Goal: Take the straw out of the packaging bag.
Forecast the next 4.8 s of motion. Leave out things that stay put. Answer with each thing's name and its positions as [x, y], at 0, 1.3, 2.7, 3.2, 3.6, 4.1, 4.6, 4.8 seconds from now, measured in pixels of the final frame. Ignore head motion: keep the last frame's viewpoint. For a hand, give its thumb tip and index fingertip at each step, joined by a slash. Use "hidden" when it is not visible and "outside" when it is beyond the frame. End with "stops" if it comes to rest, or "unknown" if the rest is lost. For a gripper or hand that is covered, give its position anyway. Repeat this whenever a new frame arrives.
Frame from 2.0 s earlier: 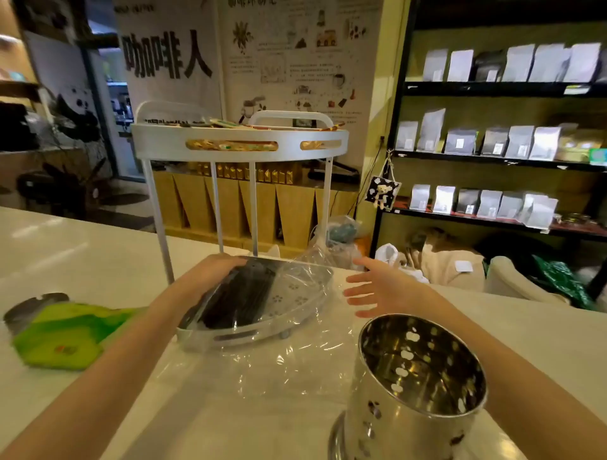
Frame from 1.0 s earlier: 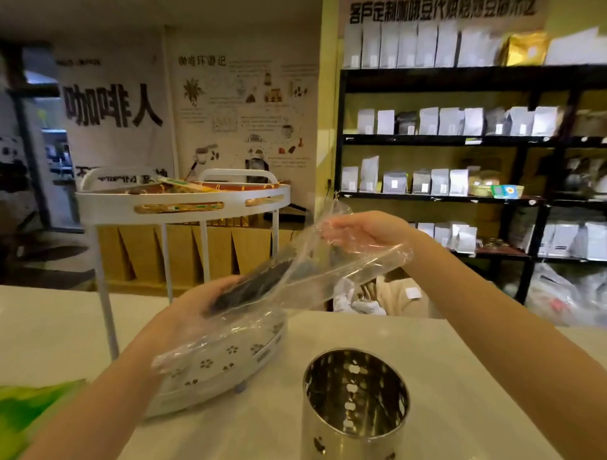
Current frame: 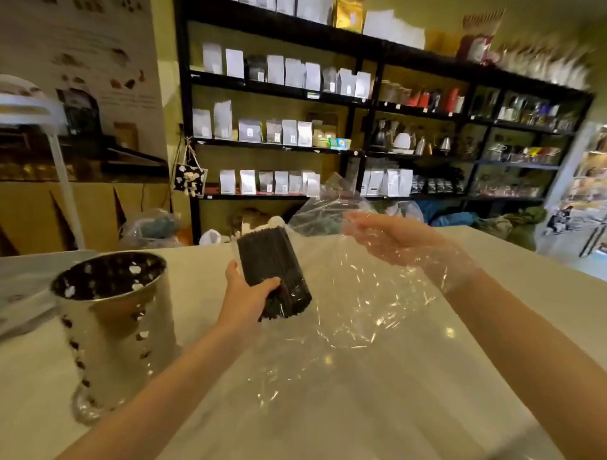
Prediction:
clear plastic packaging bag: [337, 285] [287, 350] [299, 367] [303, 370] [304, 375] [308, 387] [312, 399] [309, 395]
bundle of black straws: [273, 271] [245, 327] [247, 333] stops
left hand: [278, 277]/[241, 256] [230, 366]/[245, 340] [254, 385]/[259, 357] [302, 454]/[305, 391] [347, 381]/[356, 347] [357, 385]/[372, 352] [358, 385]/[371, 357] [358, 361]/[370, 348]
right hand: [348, 223]/[344, 238] [237, 428]/[229, 394] outside [340, 419]/[315, 405] [344, 404]/[330, 403] [368, 421]/[361, 411] outside/[362, 440] [371, 429]/[362, 417]

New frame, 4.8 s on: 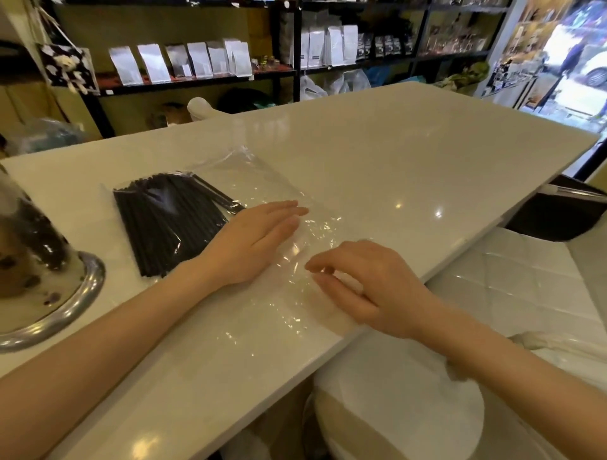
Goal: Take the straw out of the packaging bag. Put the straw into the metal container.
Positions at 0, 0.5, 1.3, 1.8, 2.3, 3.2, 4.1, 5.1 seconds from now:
clear plastic packaging bag: [249, 261] [247, 247] [258, 197] [222, 127] outside outside outside outside
bundle of black straws: [173, 220] [181, 216] [190, 187] [161, 144] outside outside outside outside
left hand: [298, 217]/[313, 205] [182, 225]/[165, 208] [158, 190]/[163, 196] [138, 127]/[193, 153] outside outside outside outside
right hand: [316, 274]/[308, 268] [264, 182]/[282, 171] [175, 38]/[186, 52] outside unknown

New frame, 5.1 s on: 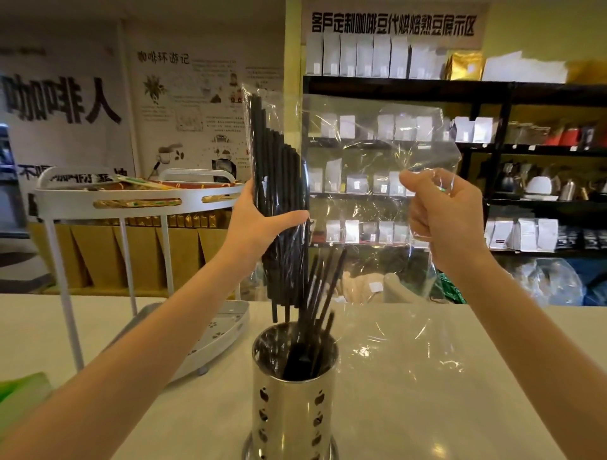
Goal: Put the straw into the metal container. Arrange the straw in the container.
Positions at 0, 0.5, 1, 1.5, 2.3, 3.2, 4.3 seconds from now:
clear plastic packaging bag: [356, 223] [356, 211] [356, 178] [531, 79] [488, 440] outside [433, 446]
bundle of black straws: [283, 218] [301, 334] stops
left hand: [307, 212]/[278, 177] [308, 212]/[283, 169] [314, 186]/[288, 145] [413, 112]/[389, 83] [415, 376]/[407, 348] [376, 407]/[384, 389] [316, 327]/[317, 313]
right hand: [403, 170]/[416, 190] [409, 168]/[423, 188] [416, 156]/[421, 175] outside [541, 358]/[554, 379] [511, 417]/[500, 412] [289, 333]/[286, 321]

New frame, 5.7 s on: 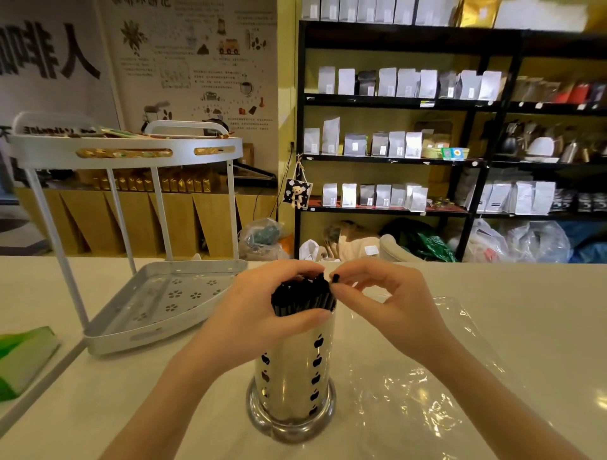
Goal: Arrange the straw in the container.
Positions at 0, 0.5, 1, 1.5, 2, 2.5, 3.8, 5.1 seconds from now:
single black straw: [335, 280] [400, 152] [266, 223] hidden hidden hidden hidden hidden
single black straw: hidden hidden hidden [317, 285] [330, 283] [367, 174] hidden hidden
left hand: [336, 316]/[337, 266] [316, 236]/[330, 218] [233, 171]/[222, 140] [301, 273]/[314, 259] [306, 263]/[328, 259] [293, 245]/[306, 229] [301, 275]/[319, 272] [242, 173]/[235, 134]
right hand: [328, 286]/[326, 274] [471, 87]/[468, 74] [333, 268]/[317, 276] [326, 300]/[320, 276] [339, 239]/[327, 227] [447, 110]/[436, 103] [322, 307]/[319, 286] [326, 263]/[304, 278]

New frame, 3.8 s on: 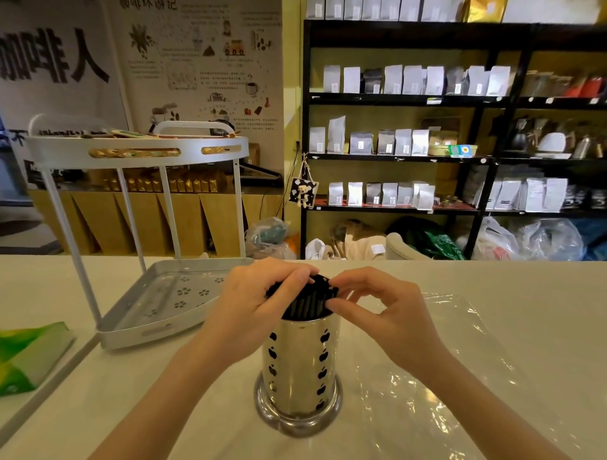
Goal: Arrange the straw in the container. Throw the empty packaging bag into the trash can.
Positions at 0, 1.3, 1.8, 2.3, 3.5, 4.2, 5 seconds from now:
clear plastic packaging bag: [441, 384] [441, 384] [441, 384] [441, 384] [455, 418] [470, 396] [523, 364]
left hand: [307, 270]/[325, 267] [249, 170]/[242, 132] [328, 279]/[340, 274] [308, 308]/[271, 227] [409, 364]/[389, 332] [402, 344]/[367, 312] [436, 266]/[429, 254]
right hand: [328, 302]/[326, 281] [332, 258]/[310, 274] [345, 275]/[312, 285] [314, 317]/[308, 268] [495, 360]/[520, 362] [539, 366]/[550, 347] outside

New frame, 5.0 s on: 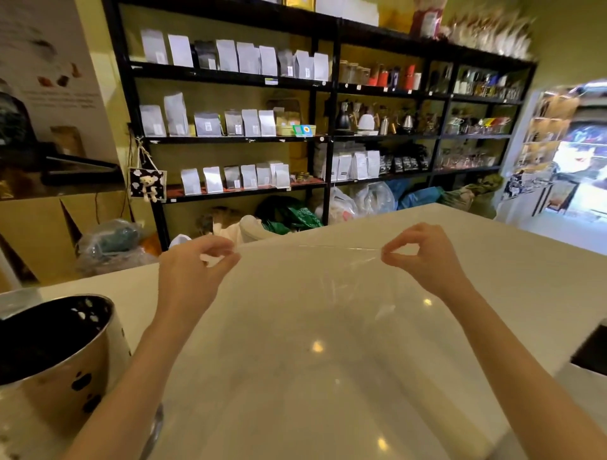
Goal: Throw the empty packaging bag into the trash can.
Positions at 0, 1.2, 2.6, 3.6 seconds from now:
clear plastic packaging bag: [313, 322] [339, 345] outside outside
left hand: [238, 250]/[232, 239] [281, 281]/[281, 255] unknown
right hand: [381, 256]/[380, 248] [395, 283]/[387, 264] outside outside

